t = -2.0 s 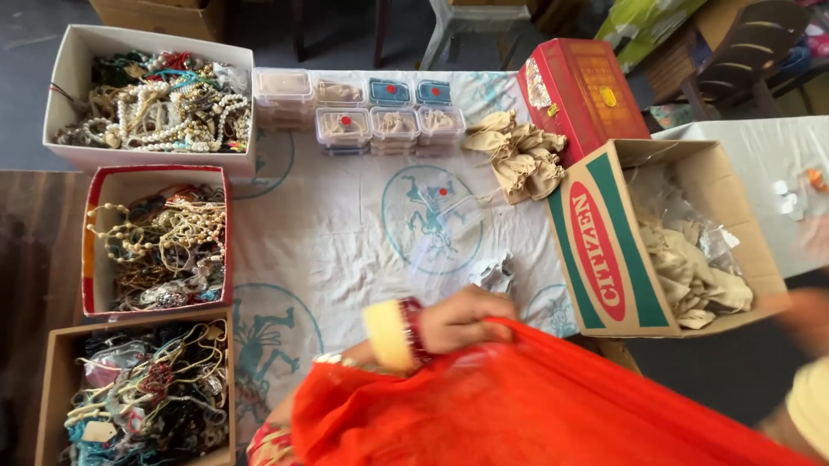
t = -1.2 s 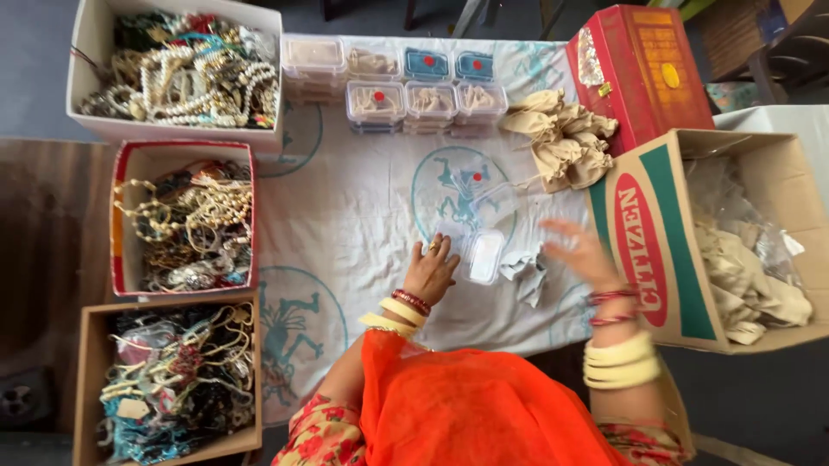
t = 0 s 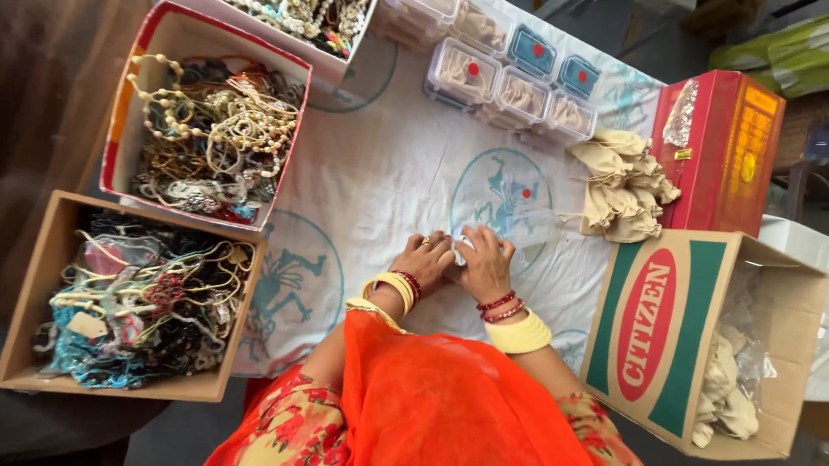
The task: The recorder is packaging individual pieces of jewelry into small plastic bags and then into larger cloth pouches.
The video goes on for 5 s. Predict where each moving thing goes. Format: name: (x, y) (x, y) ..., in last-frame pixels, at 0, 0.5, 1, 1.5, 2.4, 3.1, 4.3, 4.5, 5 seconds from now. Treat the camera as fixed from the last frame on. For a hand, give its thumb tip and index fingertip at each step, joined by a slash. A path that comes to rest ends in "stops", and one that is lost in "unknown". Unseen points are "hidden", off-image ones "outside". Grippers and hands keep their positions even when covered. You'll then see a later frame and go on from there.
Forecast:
pale blue-white wiping cloth: (461, 250) (459, 254) (488, 297) (478, 256) (534, 291) (519, 299) (546, 362) (555, 372) (577, 316)
small clear plastic box with hinged lid: (459, 238) (458, 235) (467, 244) (466, 237) (483, 266) (481, 263) (491, 270) (479, 264) (478, 262)
right hand: (459, 263)/(456, 246) (468, 241)/(473, 235) (480, 255)/(476, 251) (470, 250)/(472, 228) (503, 263)/(507, 252) (502, 272)/(500, 263) (506, 311)/(502, 293) (490, 302)/(484, 272) (504, 256)/(510, 232)

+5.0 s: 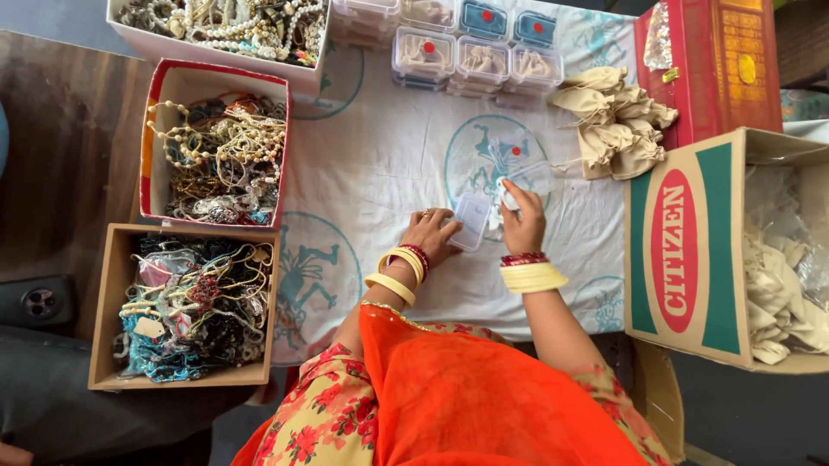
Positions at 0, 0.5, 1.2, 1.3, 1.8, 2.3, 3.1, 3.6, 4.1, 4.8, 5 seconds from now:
pale blue-white wiping cloth: (504, 201) (466, 261) (467, 220) (465, 226) (509, 232) (469, 227) (523, 238) (536, 247) (520, 246) (480, 207) (471, 222)
left hand: (457, 251)/(458, 225) (451, 246)/(454, 210) (461, 252)/(452, 226) (459, 251)/(451, 227) (459, 253)/(450, 229) (460, 256)/(450, 233) (457, 244)/(468, 221) (478, 247)/(485, 232) (454, 222)/(436, 207) (453, 249)/(457, 197) (452, 237)/(458, 199)
right hand: (499, 212)/(498, 189) (486, 258)/(463, 244) (477, 244)/(461, 221) (476, 250)/(460, 231) (505, 234)/(496, 221) (482, 246)/(465, 227) (532, 247)/(530, 231) (547, 255)/(550, 232) (528, 244)/(533, 227) (474, 228)/(465, 200) (469, 249)/(459, 220)

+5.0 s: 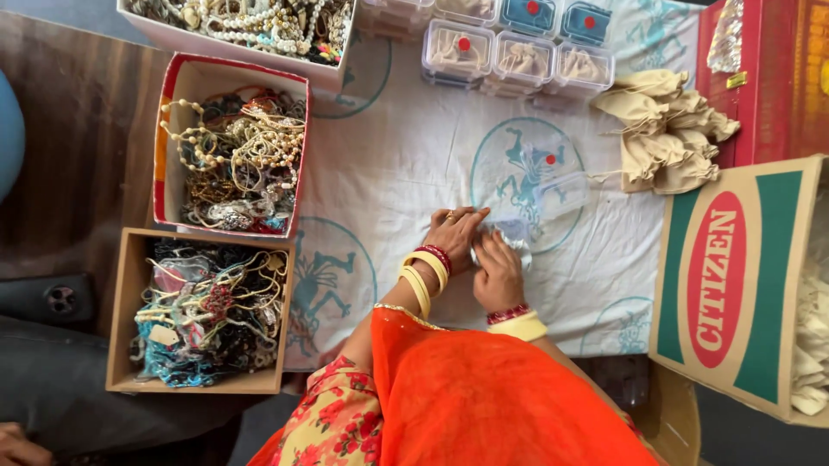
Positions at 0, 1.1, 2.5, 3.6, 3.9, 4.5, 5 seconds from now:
pale blue-white wiping cloth: (497, 236) (513, 235) (522, 218) (538, 286) (535, 286) (505, 235) (509, 266)
small clear plastic box with hinged lid: (499, 234) (487, 244) (495, 233) (518, 211) (514, 212) (492, 229) (494, 242)
left hand: (476, 248)/(484, 209) (477, 260)/(482, 213) (479, 262)/(480, 227) (494, 223)/(518, 214) (496, 241)/(515, 210) (492, 250)/(490, 201) (484, 263)/(488, 213)
right hand: (493, 263)/(484, 233) (509, 245)/(491, 228) (517, 235)/(519, 209) (554, 296)/(548, 280) (548, 298)/(543, 280) (512, 247)/(517, 216) (514, 276)/(516, 251)

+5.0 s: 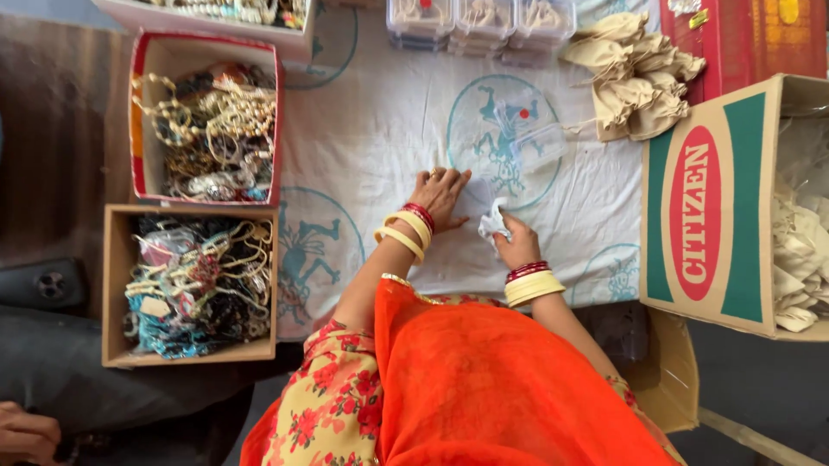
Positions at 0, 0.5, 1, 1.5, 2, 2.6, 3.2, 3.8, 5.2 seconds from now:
pale blue-white wiping cloth: (494, 223) (461, 189) (465, 186) (459, 190) (488, 218) (546, 213) (493, 220) (473, 220) (510, 207)
small clear plastic box with hinged lid: (475, 198) (460, 194) (462, 196) (460, 201) (465, 197) (484, 188) (468, 214) (476, 217) (479, 215)
left hand: (467, 221)/(467, 169) (461, 225)/(457, 162) (463, 226)/(460, 168) (464, 228)/(460, 166) (458, 226)/(457, 168) (457, 197)/(469, 181) (478, 232)/(461, 183) (468, 241)/(473, 189) (461, 249)/(467, 195)
right hand: (499, 232)/(499, 207) (478, 209)/(464, 183) (488, 208)/(473, 181) (481, 212)/(464, 193) (508, 225)/(488, 211) (555, 222)/(561, 197) (506, 229)/(499, 209) (473, 231)/(466, 225) (517, 211)/(510, 209)

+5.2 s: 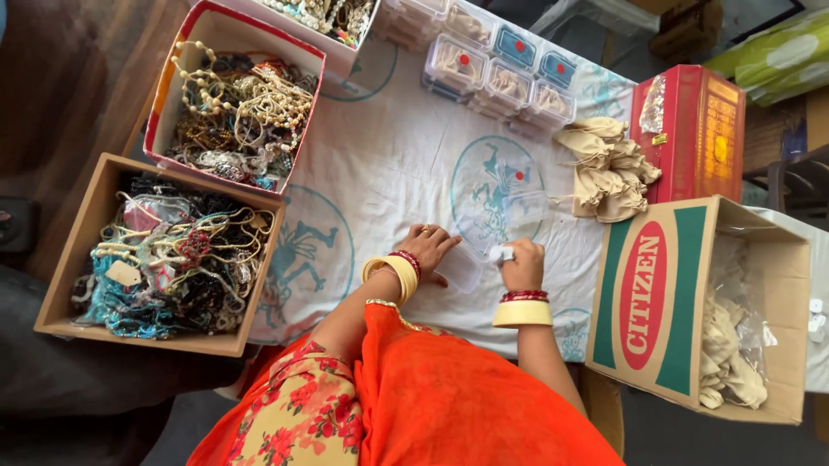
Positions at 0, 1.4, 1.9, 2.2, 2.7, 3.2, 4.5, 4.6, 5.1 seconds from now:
pale blue-white wiping cloth: (501, 254) (511, 241) (518, 277) (544, 255) (543, 281) stops
small clear plastic box with hinged lid: (466, 256) (471, 252) (478, 244) (480, 234) (481, 208) (489, 190) (489, 202) stops
beige drawstring pouch: hidden hidden hidden hidden hidden (634, 146) (465, 226) (463, 229) (462, 233)
left hand: (444, 286)/(458, 236) (449, 285)/(453, 242) (447, 278)/(448, 227) (444, 266)/(444, 248) (441, 250)/(440, 236) (442, 248)/(445, 233) (457, 251)/(463, 233) (457, 249)/(458, 235) (445, 253)/(444, 249)
right hand: (497, 260)/(492, 257) (514, 257)/(502, 248) (527, 267)/(527, 252) (529, 260)/(543, 242) (521, 221)/(535, 201) (602, 137)/(638, 110) (460, 259)/(479, 229) (466, 263)/(483, 233) (479, 262)/(478, 257)

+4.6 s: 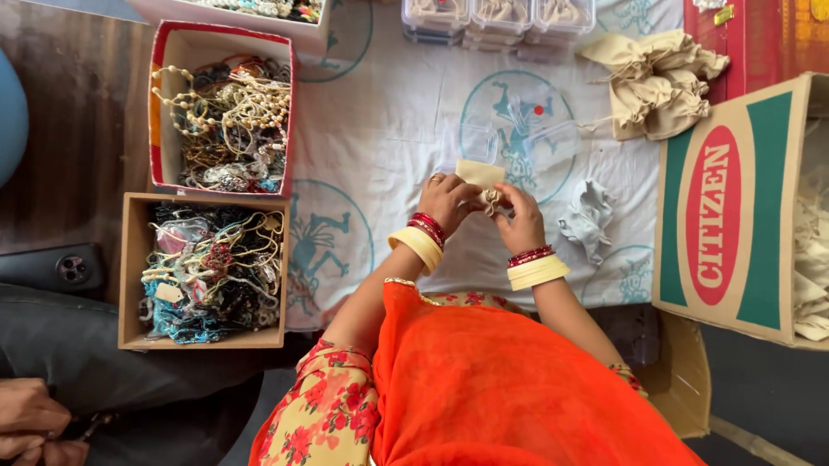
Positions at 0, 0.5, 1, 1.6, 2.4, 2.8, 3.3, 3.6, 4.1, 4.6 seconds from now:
small clear plastic box with hinged lid: (474, 155) (474, 155) (474, 155) (474, 155) (474, 155) (463, 166) (456, 168) (448, 173) (457, 177) (447, 171)
beige drawstring pouch: (482, 180) (484, 184) (484, 188) (482, 189) (467, 191) (458, 192) (462, 187) (457, 195) (471, 191) (467, 191)
left hand: (478, 203)/(477, 187) (467, 208)/(466, 204) (455, 207)/(462, 203) (453, 208)/(462, 203) (468, 218)/(451, 178) (465, 212)/(446, 168) (451, 198)/(444, 172) (447, 200)/(459, 183) (460, 209)/(460, 180) (457, 208)/(457, 179)
right hand: (490, 216)/(503, 181) (508, 212)/(506, 206) (544, 202)/(541, 193) (492, 227)/(496, 186) (475, 214)/(481, 195) (470, 203)/(476, 186) (476, 204)/(463, 192) (485, 204)/(468, 195) (488, 210)/(503, 188) (486, 195)/(488, 189)

